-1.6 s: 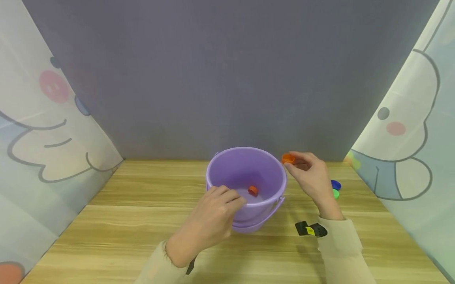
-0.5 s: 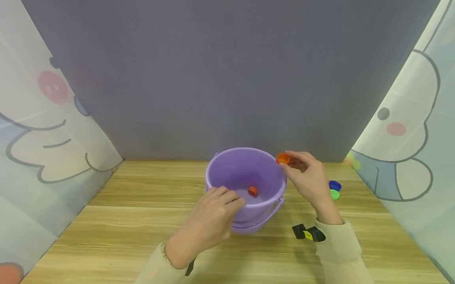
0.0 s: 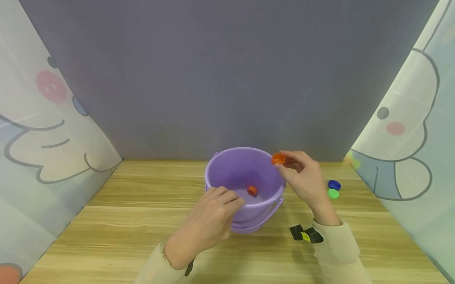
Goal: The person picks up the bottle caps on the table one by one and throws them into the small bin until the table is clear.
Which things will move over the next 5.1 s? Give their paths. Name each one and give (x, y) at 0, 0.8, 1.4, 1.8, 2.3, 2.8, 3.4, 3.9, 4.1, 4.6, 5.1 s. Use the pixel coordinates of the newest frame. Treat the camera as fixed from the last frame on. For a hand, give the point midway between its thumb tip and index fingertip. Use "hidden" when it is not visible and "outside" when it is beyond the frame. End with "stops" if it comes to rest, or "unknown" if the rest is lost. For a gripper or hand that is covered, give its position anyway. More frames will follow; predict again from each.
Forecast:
orange bottle cap: (278, 159) (271, 162) (266, 164) (264, 164) (263, 165) (262, 165) hidden hidden hidden hidden hidden
right hand: (280, 161) (271, 165) (266, 168) (264, 169) (262, 169) (261, 169) (262, 168) (264, 168) (265, 167) (272, 165) (282, 158)

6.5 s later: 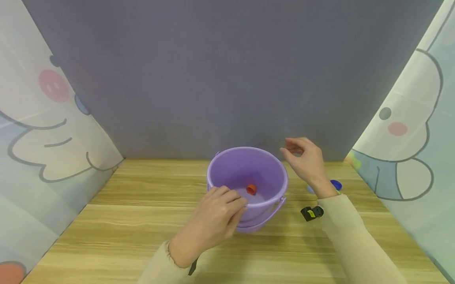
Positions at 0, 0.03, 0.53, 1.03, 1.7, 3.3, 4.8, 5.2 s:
right hand: (286, 146) (286, 146) (288, 152) (290, 159) (289, 167) (284, 182) (284, 178) (284, 178)

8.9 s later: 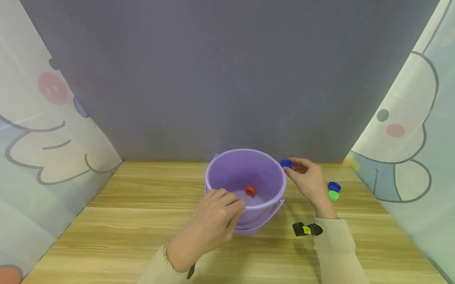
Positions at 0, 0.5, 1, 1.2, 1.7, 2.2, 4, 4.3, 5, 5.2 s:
dark blue bottle cap: (286, 164) (287, 162) (288, 160) (287, 160) (285, 160) (282, 159) (261, 166) (261, 166) hidden hidden
right hand: (290, 166) (291, 163) (291, 162) (290, 162) (288, 161) (284, 161) (262, 169) stops

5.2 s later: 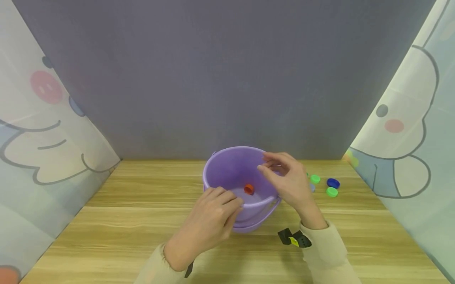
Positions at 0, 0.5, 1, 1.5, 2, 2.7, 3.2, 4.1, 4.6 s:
right hand: (262, 164) (265, 163) (266, 164) (265, 165) (270, 165) (286, 162) (292, 163) (306, 167) (310, 167)

